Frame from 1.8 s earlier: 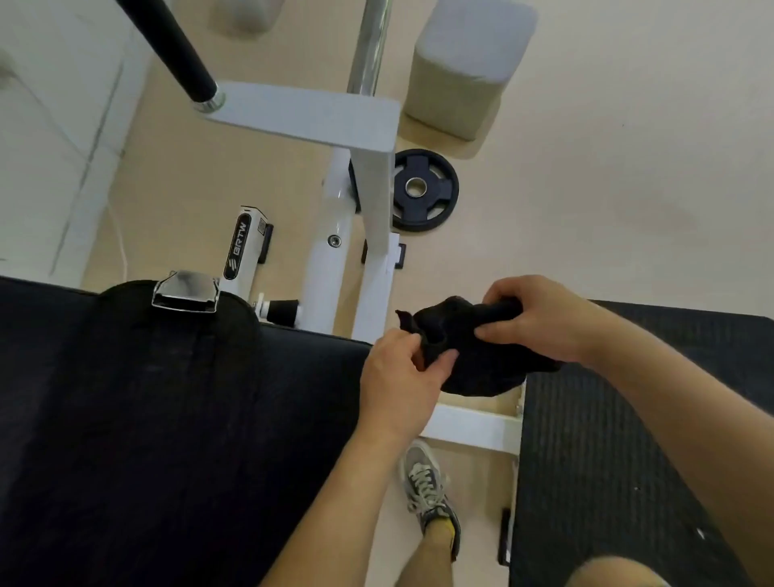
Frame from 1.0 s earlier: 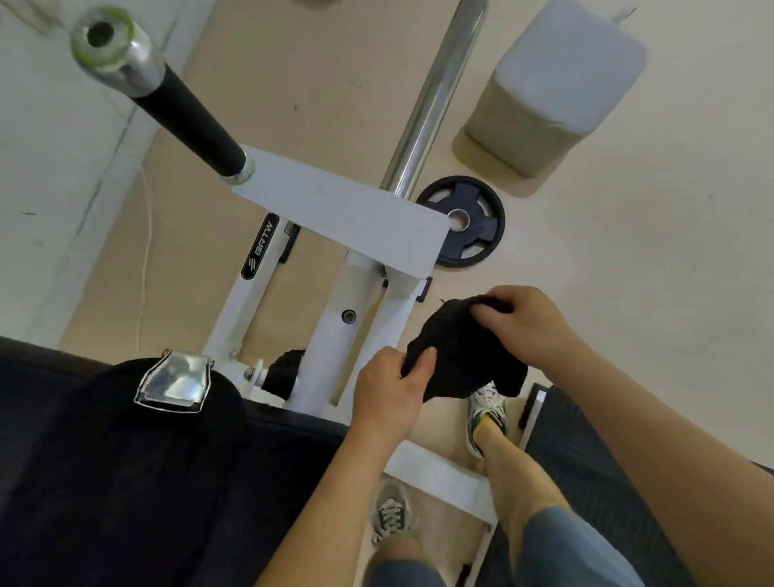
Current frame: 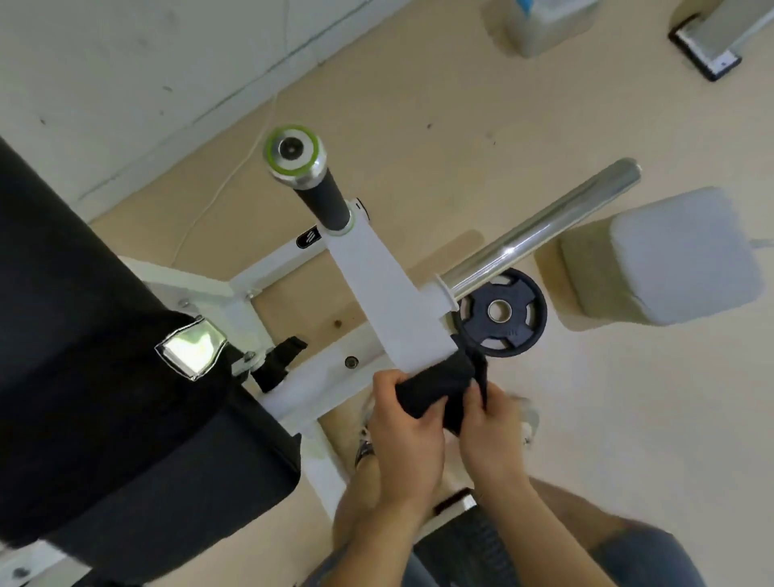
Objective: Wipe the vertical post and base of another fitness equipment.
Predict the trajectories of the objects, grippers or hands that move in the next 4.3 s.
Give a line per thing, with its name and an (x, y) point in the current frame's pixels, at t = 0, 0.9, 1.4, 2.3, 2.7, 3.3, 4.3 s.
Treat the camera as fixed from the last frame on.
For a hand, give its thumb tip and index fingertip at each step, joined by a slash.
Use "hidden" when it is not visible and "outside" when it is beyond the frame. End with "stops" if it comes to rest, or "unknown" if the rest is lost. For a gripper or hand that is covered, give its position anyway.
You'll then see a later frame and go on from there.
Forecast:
black cleaning cloth: (447, 381) (431, 367) (430, 358) (385, 371) (356, 381) (344, 383) (395, 428)
left hand: (448, 390)/(419, 375) (420, 369)/(418, 373) (417, 358)/(417, 366) (375, 377)/(361, 361) (371, 372)/(354, 359) (364, 383)/(340, 372) (380, 421)/(371, 419)
right hand: (470, 378)/(454, 398) (432, 357)/(430, 350) (426, 349)/(420, 345) (392, 369)/(377, 342) (377, 385)/(357, 364) (369, 377)/(349, 359) (397, 399)/(393, 396)

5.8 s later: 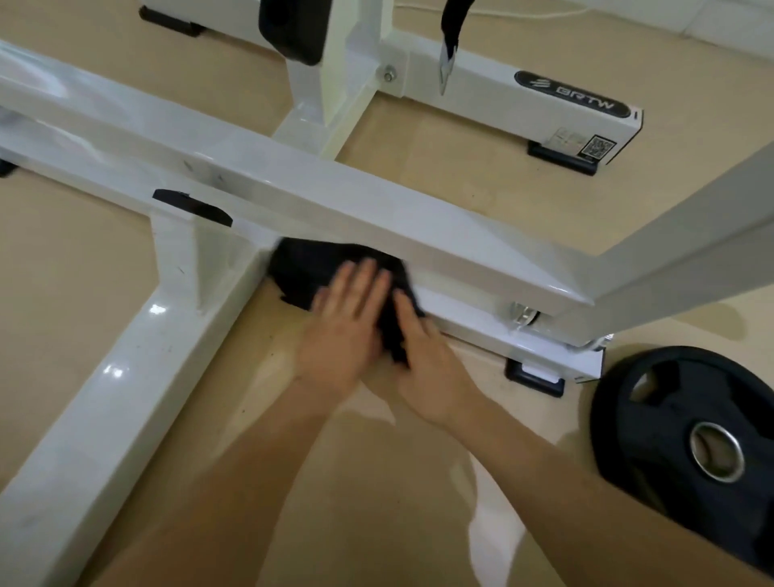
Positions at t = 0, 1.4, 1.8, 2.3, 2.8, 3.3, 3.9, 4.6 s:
black cleaning cloth: (345, 281) (315, 295) (265, 304) (252, 334) (175, 353) (56, 511) (41, 497) (47, 504)
left hand: (371, 328)/(379, 274) (336, 303)/(304, 281) (253, 355)/(246, 321) (213, 333)/(215, 319) (196, 318)/(134, 289) (104, 501)/(26, 436) (74, 514)/(15, 448) outside/(41, 490)
right hand: (381, 357)/(401, 285) (343, 342)/(340, 310) (261, 351)/(239, 299) (244, 320)/(255, 328) (210, 355)/(187, 336) (108, 452)/(67, 431) (60, 526)/(4, 449) (72, 559)/outside

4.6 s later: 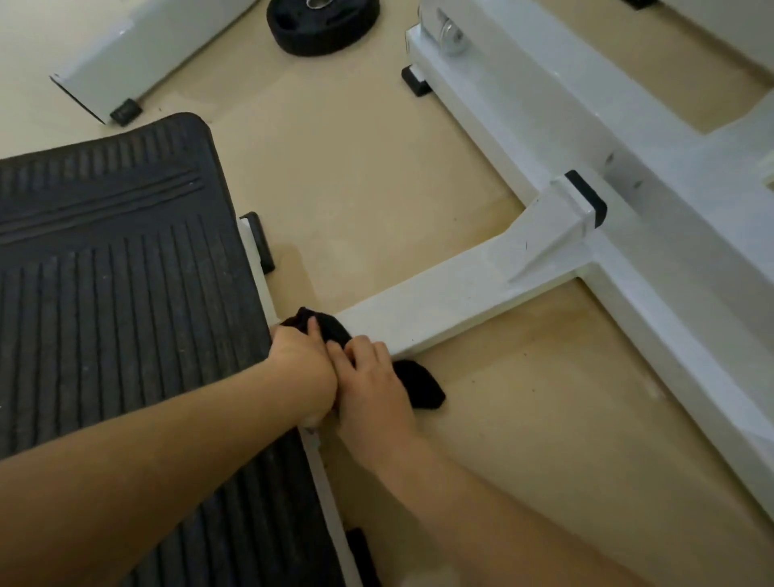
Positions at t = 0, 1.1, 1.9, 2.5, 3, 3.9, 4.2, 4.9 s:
black cleaning cloth: (345, 345) (468, 300) (572, 208) (542, 269) (511, 287) (621, 276) (712, 400) (684, 383)
left hand: (321, 401)/(341, 331) (480, 292)/(476, 241) (572, 217)/(581, 159) (521, 320)/(532, 311) (494, 316)/(499, 274) (544, 360)/(568, 335) (597, 425)/(620, 378) (641, 375)/(704, 349)
right hand: (339, 391)/(327, 324) (479, 309)/(501, 300) (599, 226)/(595, 215) (538, 321)/(535, 301) (517, 304)/(523, 289) (600, 320)/(633, 272) (662, 439)/(725, 399) (668, 461)/(692, 395)

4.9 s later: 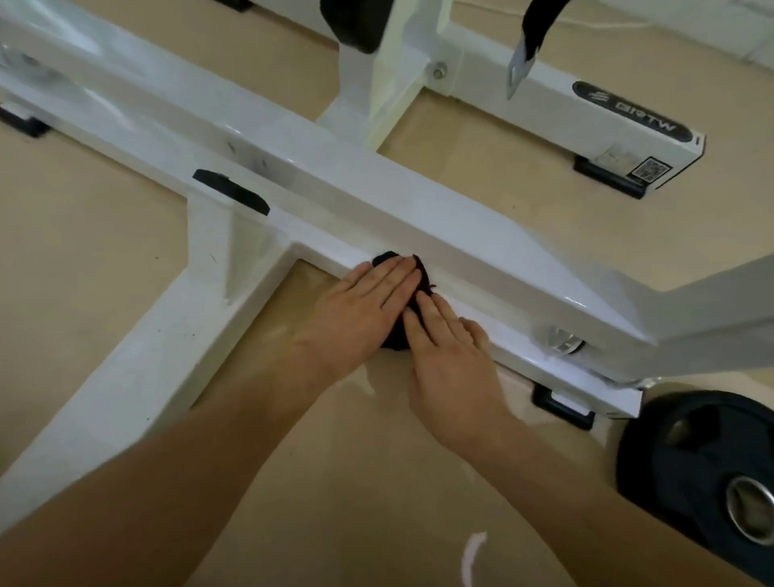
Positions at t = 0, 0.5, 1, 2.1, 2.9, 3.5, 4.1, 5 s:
black cleaning cloth: (402, 303) (446, 330) (430, 328) (601, 404) (689, 392) (612, 383) (631, 381) (650, 371)
left hand: (377, 313)/(401, 270) (470, 356)/(493, 298) (417, 350)/(424, 322) (617, 425)/(615, 410) (609, 402)/(672, 400) (601, 480)/(597, 423) (604, 454)/(603, 413) (654, 409)/(652, 405)
right hand: (419, 367)/(409, 309) (464, 396)/(450, 375) (446, 332)/(442, 334) (626, 406)/(617, 391) (723, 347)/(736, 311) (628, 383)/(634, 330) (628, 432)/(641, 370) (653, 366)/(619, 327)

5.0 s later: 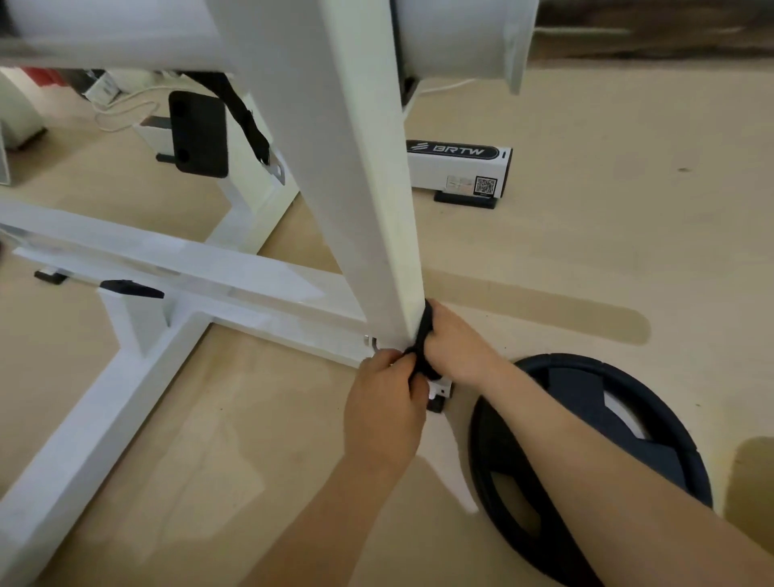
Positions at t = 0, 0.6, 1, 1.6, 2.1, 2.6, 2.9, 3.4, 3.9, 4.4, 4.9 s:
black cleaning cloth: (421, 345) (407, 342) (394, 276) (381, 216) outside outside hidden hidden hidden hidden hidden
left hand: (413, 373)/(421, 371) (394, 350)/(406, 338) (368, 285)/(363, 315) (352, 258)/(368, 185) outside outside unknown
right hand: (423, 341)/(409, 317) (407, 335)/(394, 286) (383, 285)/(385, 173) (372, 237)/(382, 165) outside outside unknown

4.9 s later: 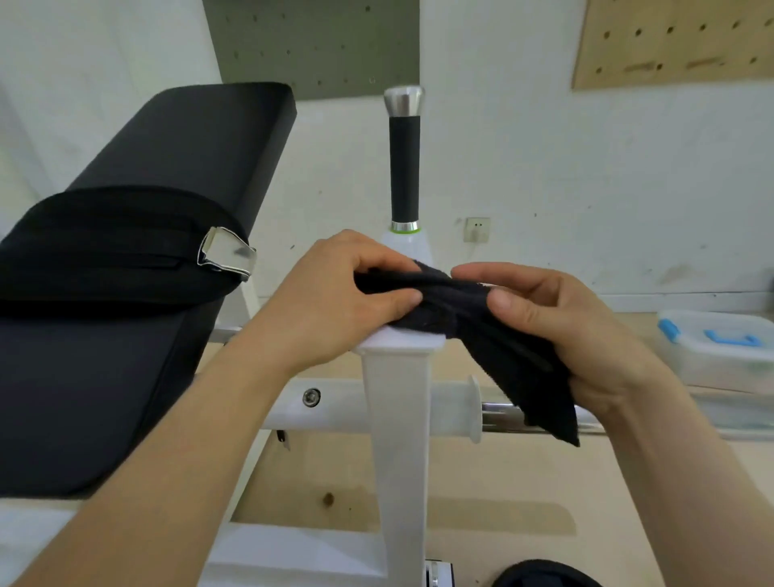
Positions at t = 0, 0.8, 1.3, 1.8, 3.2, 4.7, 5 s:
black cleaning cloth: (472, 324) (386, 338) (385, 358) (400, 403) (514, 421) (276, 390) (271, 421)
left hand: (419, 290)/(428, 273) (398, 268)/(418, 256) (387, 284)/(406, 288) (438, 448)/(463, 416) (480, 411)/(474, 351) (291, 376)/(295, 386) (292, 363)/(283, 387)
right hand: (479, 310)/(456, 277) (399, 271)/(398, 267) (401, 282)/(404, 300) (482, 419)/(464, 379) (521, 437)/(509, 404) (291, 447)/(276, 405) (284, 402)/(285, 381)

